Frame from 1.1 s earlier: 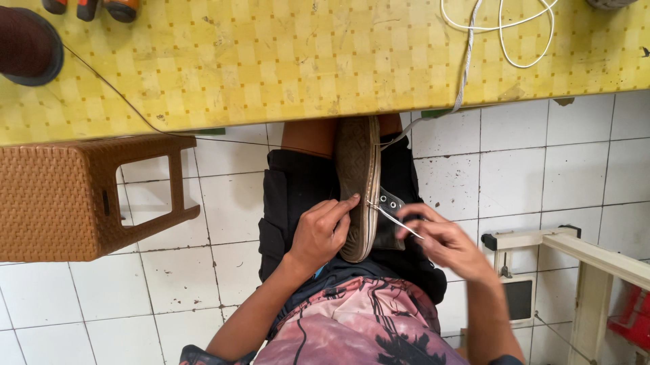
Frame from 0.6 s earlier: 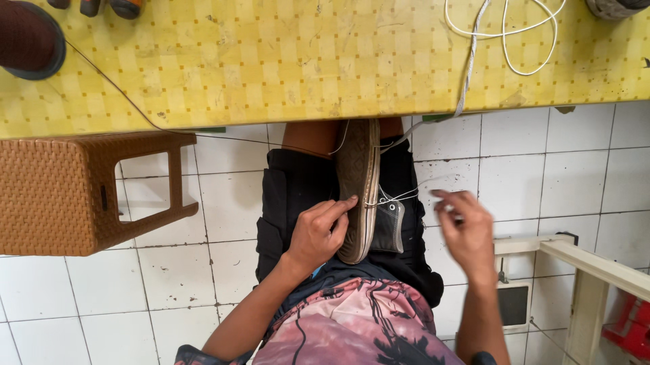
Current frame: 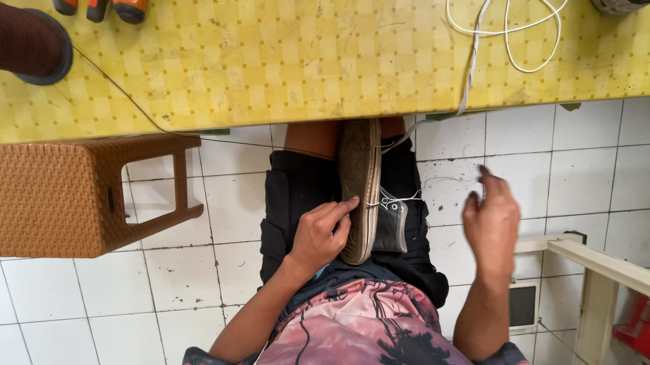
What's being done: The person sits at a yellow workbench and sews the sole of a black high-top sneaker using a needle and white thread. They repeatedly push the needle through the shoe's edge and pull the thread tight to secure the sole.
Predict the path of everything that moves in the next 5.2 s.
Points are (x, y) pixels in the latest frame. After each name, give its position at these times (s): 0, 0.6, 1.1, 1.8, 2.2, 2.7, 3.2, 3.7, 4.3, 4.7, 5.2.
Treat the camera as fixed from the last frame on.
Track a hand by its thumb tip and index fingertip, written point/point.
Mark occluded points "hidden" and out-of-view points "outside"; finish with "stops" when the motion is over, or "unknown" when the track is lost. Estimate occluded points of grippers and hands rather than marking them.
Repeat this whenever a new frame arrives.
white thread: (404, 199) (382, 203) (402, 202) (404, 202) (404, 202) (405, 202) (395, 197) stops
thin brown thread: (284, 148) (284, 148) (310, 196) (314, 192) (318, 190) (321, 192) stops
left hand: (347, 209)/(362, 202) (348, 207)/(363, 201) (261, 190)/(275, 191) (354, 212)/(363, 206) (359, 212)/(360, 212) (361, 210)/(361, 210) (358, 229)/(342, 222) (367, 238)/(355, 218) (369, 238)/(360, 219) stops
right hand: (475, 198)/(480, 170) (381, 209)/(386, 181) (354, 221)/(382, 239) (357, 221)/(372, 218) (361, 220)/(374, 221) (362, 223)/(373, 217) (378, 230)/(374, 220) (376, 220)/(368, 216) (376, 219)/(374, 224) (378, 219)/(359, 202) (372, 219)/(357, 206)

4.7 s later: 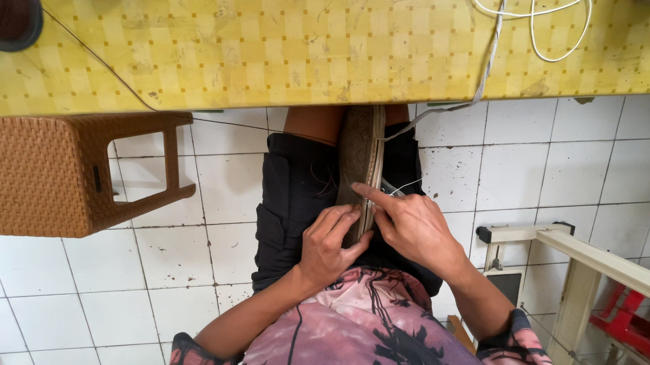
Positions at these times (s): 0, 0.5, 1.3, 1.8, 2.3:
thin brown thread: (324, 186) (324, 186) (345, 202) (315, 192) (318, 192)
left hand: (371, 228)/(361, 213) (368, 229)/(360, 214) (346, 201)/(344, 200) (356, 207)/(358, 206) (368, 224)/(358, 208)
right hand: (379, 210)/(360, 192) (372, 210)/(357, 196) (378, 208)/(377, 197) (381, 211)/(377, 212) (368, 210)/(379, 218)

